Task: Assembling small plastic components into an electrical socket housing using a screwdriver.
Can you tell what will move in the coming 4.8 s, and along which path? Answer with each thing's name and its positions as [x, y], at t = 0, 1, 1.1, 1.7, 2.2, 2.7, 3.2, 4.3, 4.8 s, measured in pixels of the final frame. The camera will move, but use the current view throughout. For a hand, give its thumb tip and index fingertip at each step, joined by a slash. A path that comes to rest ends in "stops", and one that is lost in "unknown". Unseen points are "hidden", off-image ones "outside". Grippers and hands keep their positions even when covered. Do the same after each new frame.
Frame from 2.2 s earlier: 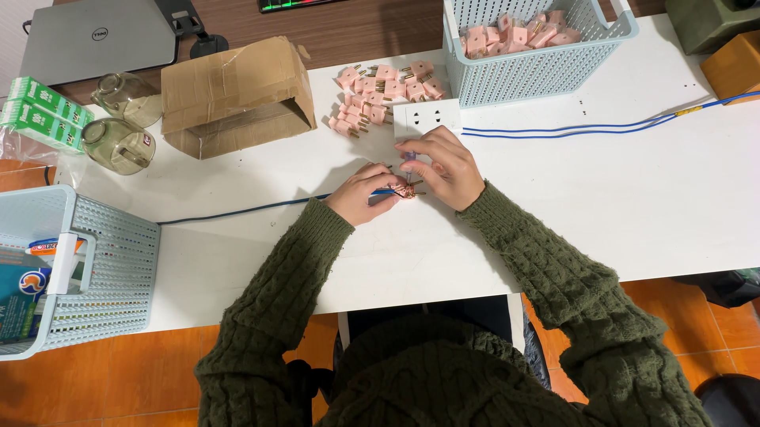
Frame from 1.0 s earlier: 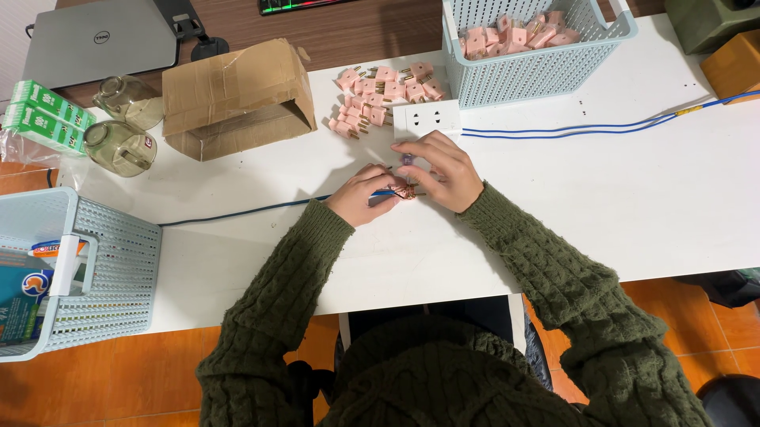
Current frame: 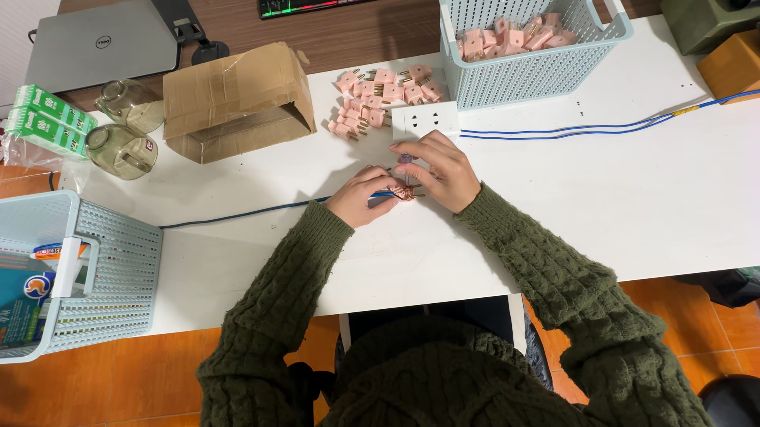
small clear-handled screwdriver: [406, 164] [440, 140] [440, 143] [429, 155] [423, 149] stops
left hand: [396, 201]/[395, 189] [397, 202]/[406, 186] [397, 203]/[405, 186] [412, 238]/[409, 234] [397, 202]/[397, 193] [353, 214]/[353, 202] [401, 145]/[402, 123] [405, 189]/[403, 183] [408, 181]/[402, 188]
right hand: [395, 169]/[394, 148] [451, 142]/[455, 136] [450, 144]/[451, 140] [438, 160]/[440, 153] [432, 155]/[432, 147] [425, 164]/[427, 161] [423, 172]/[426, 168] [420, 192]/[425, 185] [418, 183]/[419, 177]

